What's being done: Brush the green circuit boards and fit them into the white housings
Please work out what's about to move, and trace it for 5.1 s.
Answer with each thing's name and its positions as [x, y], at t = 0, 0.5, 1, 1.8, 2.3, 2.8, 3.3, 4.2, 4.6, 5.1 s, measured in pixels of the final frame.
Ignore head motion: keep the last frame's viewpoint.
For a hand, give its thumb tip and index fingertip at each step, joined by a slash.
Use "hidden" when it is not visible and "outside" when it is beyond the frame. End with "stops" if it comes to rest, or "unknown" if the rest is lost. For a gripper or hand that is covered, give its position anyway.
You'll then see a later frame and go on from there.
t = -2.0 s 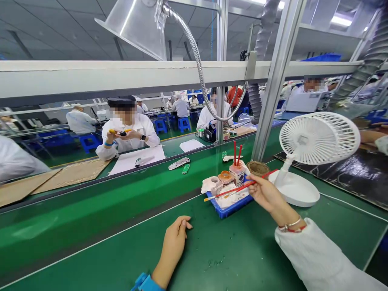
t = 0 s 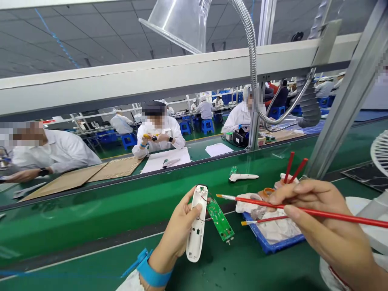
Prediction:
red-handled brush: [300, 211] [298, 258] [308, 247] [322, 216] [324, 207] [320, 213] [314, 217] [312, 252] [328, 188] [294, 223]
white housing with wired green circuit board: [197, 223] [199, 237] [200, 237] [190, 191] [222, 174] stops
white housing with wired green circuit board: [243, 176] [243, 176] [243, 176] [243, 176] [215, 185] [184, 198] [193, 205] [201, 238] [190, 238] [199, 242]
left hand: [203, 202]/[197, 186] [207, 209]/[199, 192] [205, 209]/[197, 189] [191, 181]/[188, 173] [210, 179]/[210, 182] [179, 184]/[176, 184] [197, 185]/[197, 184] [211, 209]/[210, 199] [197, 207]/[200, 195] [206, 213]/[206, 196]
right hand: [287, 204]/[295, 194] [278, 247]/[276, 248] [295, 242]/[312, 256] [294, 209]/[299, 205] [293, 201]/[295, 197] [296, 208]/[297, 201] [303, 212]/[311, 213] [291, 235]/[302, 249] [305, 187]/[313, 190] [289, 216]/[319, 237]

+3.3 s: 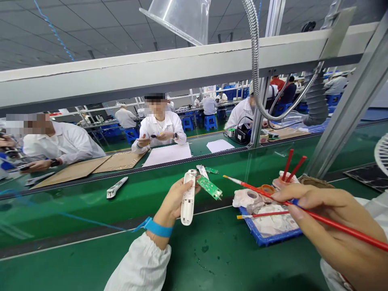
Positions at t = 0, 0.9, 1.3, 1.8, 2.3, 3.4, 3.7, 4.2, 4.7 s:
red-handled brush: [303, 212] [297, 243] [322, 186] [289, 219] [294, 218] stops
white housing with wired green circuit board: [189, 197] [194, 227] [183, 225] [191, 229] [212, 221] [212, 211] [213, 212] [212, 212] [209, 232]
left hand: [195, 179]/[196, 179] [206, 201]/[206, 193] [193, 199]/[196, 188] [201, 205]/[202, 190] [206, 224]/[209, 194] [204, 217]/[223, 209] [218, 219]/[226, 213] [215, 211]/[226, 210] [204, 198]/[199, 186]
right hand: [293, 207]/[301, 208] [281, 228]/[289, 241] [299, 184]/[307, 187] [284, 213]/[312, 234] [253, 242]/[230, 247] [220, 217]/[219, 214] [222, 210]/[223, 200] [212, 216]/[217, 198] [218, 217]/[220, 189]

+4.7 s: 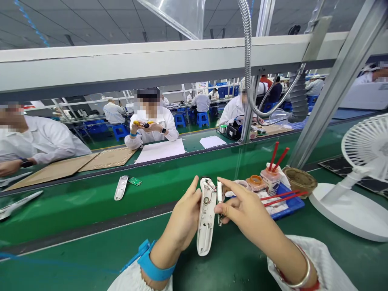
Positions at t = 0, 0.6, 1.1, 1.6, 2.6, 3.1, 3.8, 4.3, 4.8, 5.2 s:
white housing with wired green circuit board: [121, 188] [121, 188] [121, 188] [121, 188] [121, 188] [57, 202] [82, 208] [161, 163] [157, 148] hidden
white housing with wired green circuit board: [207, 216] [212, 218] [212, 216] [208, 215] [207, 215] [201, 218] [194, 222] [231, 202] [229, 200] [213, 217]
left hand: [201, 188]/[195, 178] [210, 192]/[212, 179] [209, 192]/[209, 178] [213, 194]/[212, 186] [189, 193]/[192, 185] [62, 203]/[56, 203] [84, 215]/[87, 207] [159, 161]/[162, 161] [161, 160]/[162, 159] [208, 189]/[205, 170]
right hand: [214, 203]/[215, 179] [212, 208]/[211, 183] [211, 205]/[213, 183] [212, 204]/[205, 187] [199, 206]/[199, 215] unknown

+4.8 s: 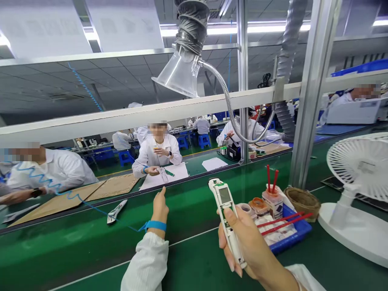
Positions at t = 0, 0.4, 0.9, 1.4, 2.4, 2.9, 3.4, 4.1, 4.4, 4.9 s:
white housing with wired green circuit board: [228, 221] hidden hidden hidden [198, 276] [208, 288] [185, 269] [191, 260] hidden [192, 188]
left hand: [167, 185]/[167, 184] [207, 210]/[206, 194] [211, 214]/[202, 200] [205, 226]/[203, 213] [201, 253]/[191, 262] [212, 220]/[202, 200] [203, 207]/[203, 199] [207, 207]/[207, 200] [204, 201]/[205, 200] [185, 183]/[186, 185]
right hand: [224, 205]/[221, 219] [209, 227]/[204, 234] [206, 234]/[197, 237] [208, 241]/[205, 229] [204, 280]/[197, 242] [209, 243]/[212, 217] [202, 229]/[203, 242] [203, 227]/[205, 236] [201, 229]/[200, 225] unknown

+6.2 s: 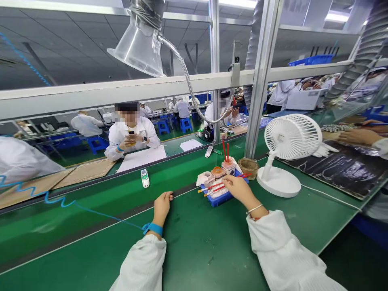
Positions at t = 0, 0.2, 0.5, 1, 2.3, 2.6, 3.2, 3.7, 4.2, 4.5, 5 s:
red-handled brush: [223, 185] [224, 185] [229, 188] [230, 177] hidden hidden [254, 179] [248, 189] [241, 189] [245, 187] [232, 174]
white housing with wired green circuit board: [209, 151] [209, 151] [209, 151] [209, 151] [187, 156] [184, 157] [174, 163] [156, 216] [153, 215] [153, 214] [151, 211]
left hand: [171, 191]/[173, 193] [171, 191]/[174, 194] [173, 192]/[176, 195] [169, 191]/[172, 188] [186, 152]/[184, 152] [185, 156]/[184, 157] [176, 158]/[176, 155] [169, 192]/[170, 177] [165, 196]/[165, 178] [165, 197]/[165, 178] [164, 192]/[164, 176]
right hand: [222, 181]/[222, 183] [225, 181]/[229, 184] [226, 181]/[231, 185] [226, 176]/[226, 180] unknown

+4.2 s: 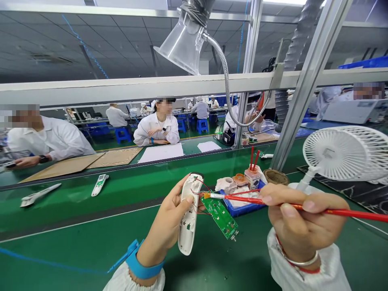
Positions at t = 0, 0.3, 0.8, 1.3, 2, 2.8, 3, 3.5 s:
red-handled brush: [294, 206] [299, 203] [264, 185] [248, 201] [254, 196] stops
white housing with wired green circuit board: [190, 213] [192, 212] [189, 208] [191, 215] [206, 195] [204, 190] [205, 191] [208, 198]
left hand: [195, 194]/[192, 176] [195, 195]/[192, 176] [193, 190]/[190, 173] [195, 197]/[192, 175] [196, 202]/[210, 188] [191, 203]/[210, 192] [192, 204]/[211, 193] [200, 208]/[211, 207]
right hand: [282, 204]/[312, 208] [286, 200]/[316, 204] [262, 179]/[271, 180] [244, 193]/[249, 200] [220, 232]/[214, 223] [212, 215]/[216, 219] [212, 213]/[215, 216] [214, 207]/[214, 214]

